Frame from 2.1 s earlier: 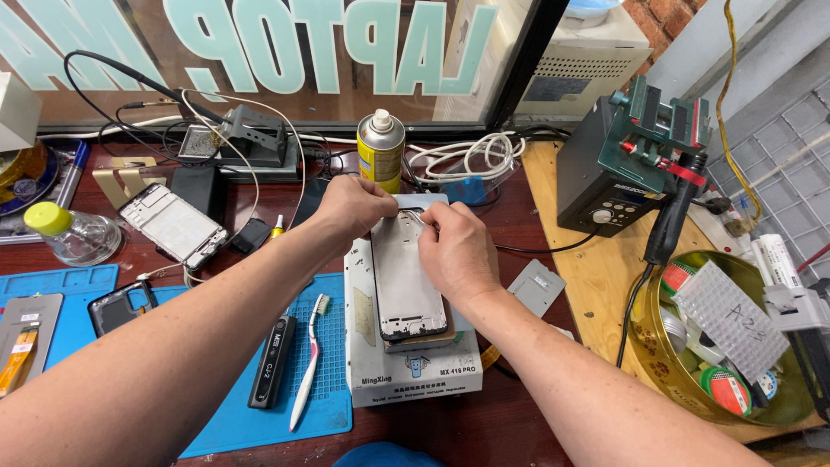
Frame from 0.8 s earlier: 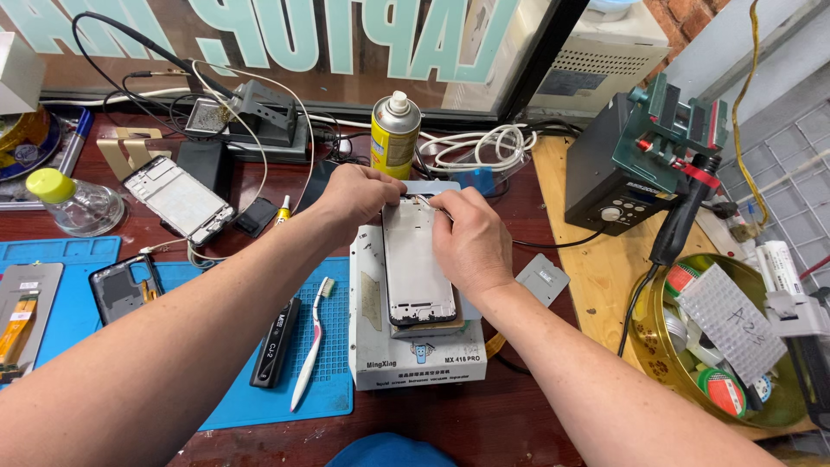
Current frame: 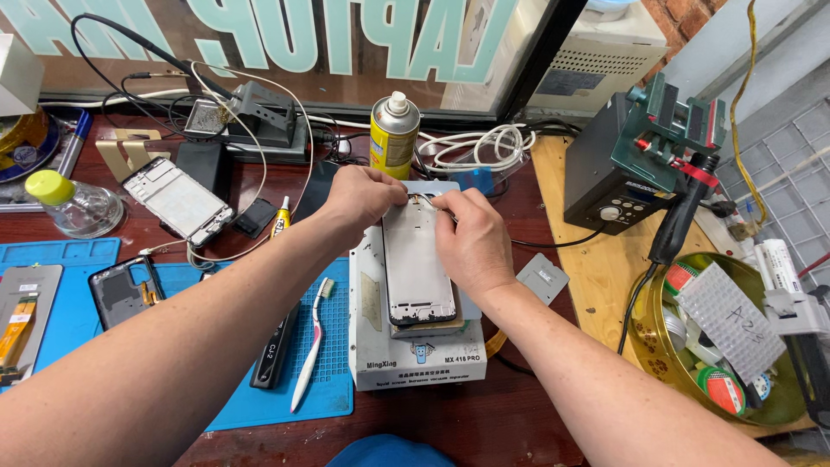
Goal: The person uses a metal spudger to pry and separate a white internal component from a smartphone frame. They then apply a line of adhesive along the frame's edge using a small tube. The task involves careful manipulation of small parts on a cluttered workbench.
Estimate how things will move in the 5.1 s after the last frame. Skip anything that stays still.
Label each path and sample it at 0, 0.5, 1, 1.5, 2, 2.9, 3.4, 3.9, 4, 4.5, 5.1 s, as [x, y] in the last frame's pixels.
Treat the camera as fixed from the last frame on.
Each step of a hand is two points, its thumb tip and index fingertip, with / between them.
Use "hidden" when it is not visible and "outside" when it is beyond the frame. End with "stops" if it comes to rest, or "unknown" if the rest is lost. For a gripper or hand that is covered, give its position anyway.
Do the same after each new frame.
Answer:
curved metal tweezers (prying tool): [434, 208] [433, 209] [433, 210] [436, 210] [435, 210] [434, 211] [436, 211] [440, 211] [447, 209] stops
left hand: [405, 199]/[405, 197] [405, 200]/[405, 197] [406, 201]/[406, 197] [408, 198]/[403, 198] [407, 196]/[401, 197] [407, 196]/[399, 197] [403, 188]/[400, 194] [400, 199]/[405, 193] [402, 200]/[402, 195] [383, 212]/[382, 213] [393, 222]/[384, 210]

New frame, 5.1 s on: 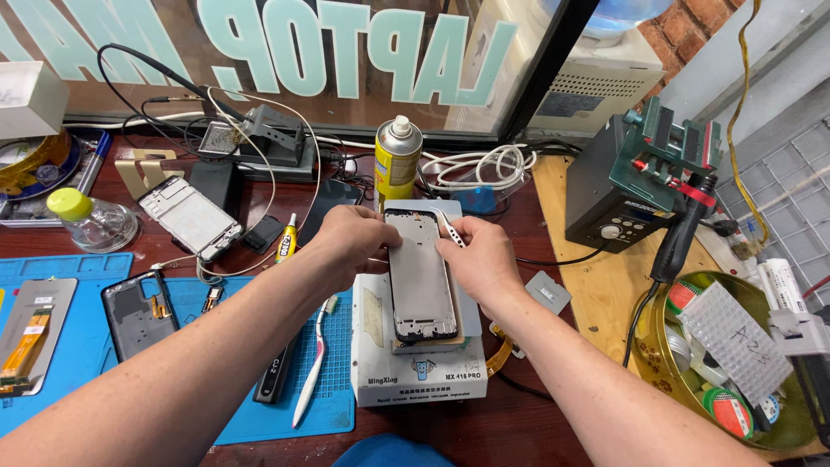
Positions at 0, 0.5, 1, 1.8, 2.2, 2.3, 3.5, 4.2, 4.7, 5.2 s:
left hand: [398, 239]/[390, 227] [403, 223]/[401, 220] [410, 217]/[413, 213] stops
right hand: [438, 243]/[442, 236] [434, 229]/[430, 226] [435, 231]/[432, 230] [437, 231]/[437, 215] stops

